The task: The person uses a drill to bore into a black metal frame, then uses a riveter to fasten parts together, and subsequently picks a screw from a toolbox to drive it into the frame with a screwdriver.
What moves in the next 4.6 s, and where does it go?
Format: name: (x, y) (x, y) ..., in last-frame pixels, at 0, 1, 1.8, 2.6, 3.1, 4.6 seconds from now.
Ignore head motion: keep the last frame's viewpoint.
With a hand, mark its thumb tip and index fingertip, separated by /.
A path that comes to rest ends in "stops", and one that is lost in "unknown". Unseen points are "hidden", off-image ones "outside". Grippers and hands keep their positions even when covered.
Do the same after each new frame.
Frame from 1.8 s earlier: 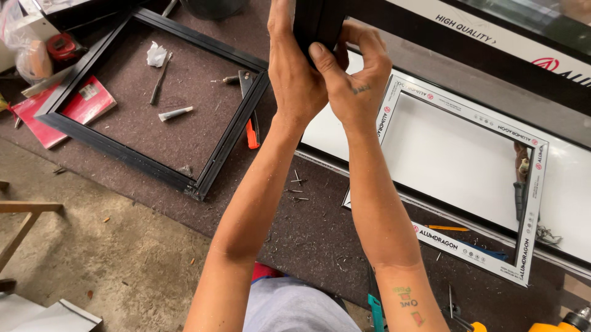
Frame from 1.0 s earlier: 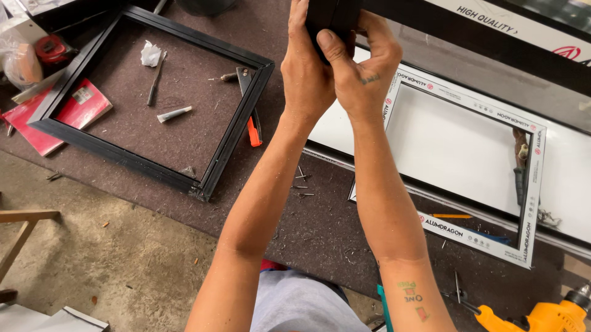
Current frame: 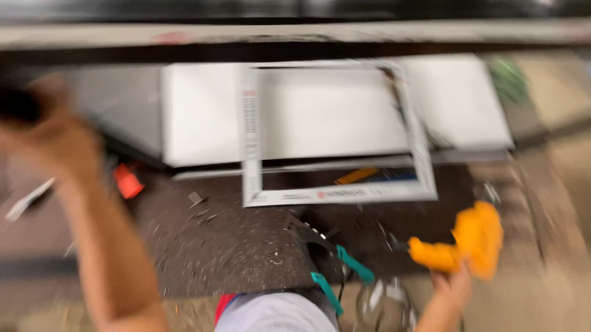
yellow electric drill: (477, 238) (326, 151) (199, 124) (202, 123) (205, 122) (203, 111)
left hand: (69, 62)/outside (41, 98)/outside (37, 100)/outside (36, 100)/outside (36, 100)/outside (51, 103)/(3, 113)
right hand: (465, 236)/(459, 228) (350, 191)/(343, 157) (266, 168)/(256, 135) (268, 168)/(256, 137) (268, 162)/(257, 134) (270, 155)/(255, 127)

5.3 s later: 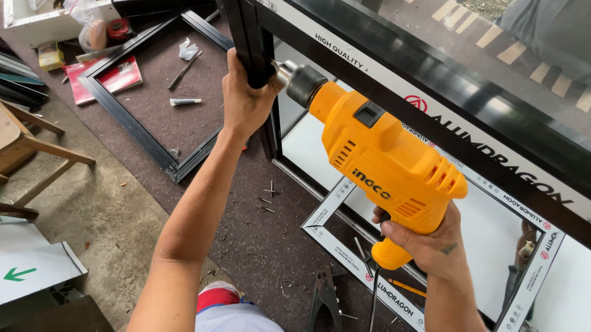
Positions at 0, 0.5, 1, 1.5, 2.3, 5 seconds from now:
yellow electric drill: (383, 159) (378, 177) (394, 168) (400, 158) (387, 161) outside
left hand: (285, 74)/(258, 62) (288, 74)/(264, 63) (293, 79)/(266, 65) (293, 78)/(268, 67) (295, 81)/(268, 64) (294, 87)/(271, 65)
right hand: (384, 226)/(393, 192) (378, 235)/(394, 204) (406, 237)/(423, 210) (413, 214)/(423, 184) (394, 222)/(405, 192) outside

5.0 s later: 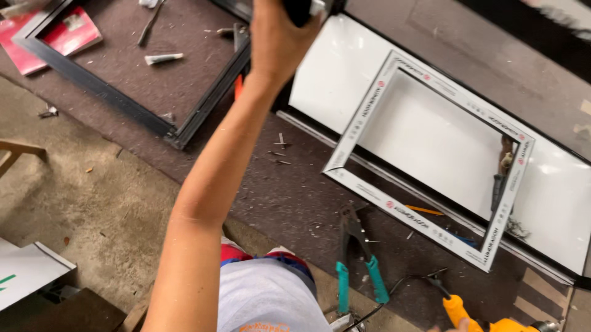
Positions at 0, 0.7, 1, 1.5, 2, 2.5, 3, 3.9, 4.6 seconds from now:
left hand: (317, 13)/outside (2, 97)/(25, 115) outside outside outside outside outside outside outside
right hand: (476, 315)/(485, 315) (102, 90)/(103, 87) (50, 43)/(53, 39) outside outside outside outside outside outside

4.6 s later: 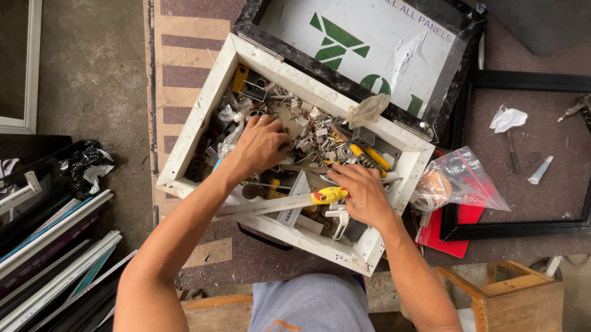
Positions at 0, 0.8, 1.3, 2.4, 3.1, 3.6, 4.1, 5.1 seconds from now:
red and yellow screwdriver: (332, 195) (305, 168) (288, 151) (298, 93) (297, 94) (340, 107) (350, 116) (369, 130)
left hand: (283, 148)/(284, 140) (255, 114)/(264, 104) (261, 144)/(240, 142) (274, 109)/(276, 107) (263, 104)/(264, 105) (264, 84)/(263, 90) (269, 83)/(263, 88) (289, 86)/(285, 86)
right hand: (354, 197)/(332, 173) (329, 171)/(310, 156) (315, 156)/(291, 131) (296, 117)/(303, 108) (294, 112)/(300, 112) (326, 120)/(330, 120) (334, 128)/(338, 127) (350, 140)/(352, 135)

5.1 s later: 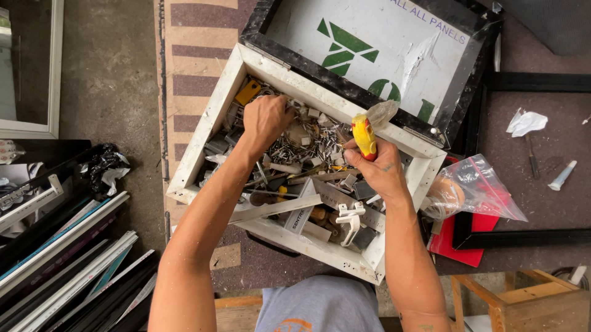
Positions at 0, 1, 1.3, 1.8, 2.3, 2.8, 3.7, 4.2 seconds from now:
red and yellow screwdriver: (365, 138) (480, 204) (571, 275) outside outside outside outside outside
small metal screws: hidden (292, 125) (394, 181) outside outside outside outside outside
left hand: (284, 106)/(280, 107) (289, 122)/(291, 124) (391, 176)/(401, 162) outside outside outside outside outside
right hand: (346, 151)/(349, 146) (479, 211)/(478, 197) (587, 296)/outside outside outside outside outside outside

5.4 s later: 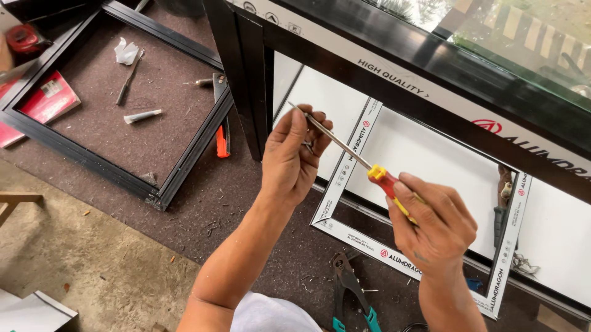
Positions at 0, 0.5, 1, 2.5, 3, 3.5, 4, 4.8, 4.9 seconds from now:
red and yellow screwdriver: (384, 181) (381, 147) (384, 146) (389, 141) (385, 143) (389, 137) (396, 132) (389, 133) (390, 129)
small metal screws: (296, 109) (272, 77) (278, 77) (282, 80) (280, 81) (285, 79) (285, 77) (288, 75) (290, 74)
left hand: (296, 115)/(310, 112) (276, 89)/(290, 80) (278, 95)/(297, 87) (273, 84)/(226, 58) (271, 84)/(224, 56) (273, 84)/(229, 55) stops
right hand: (388, 195)/(395, 185) (388, 160)/(396, 150) (392, 158)/(398, 148) (402, 158)/(420, 138) (393, 166)/(411, 140) (405, 170)/(423, 144) (424, 163)/(452, 140) (415, 159)/(447, 127) (431, 155)/(442, 127)

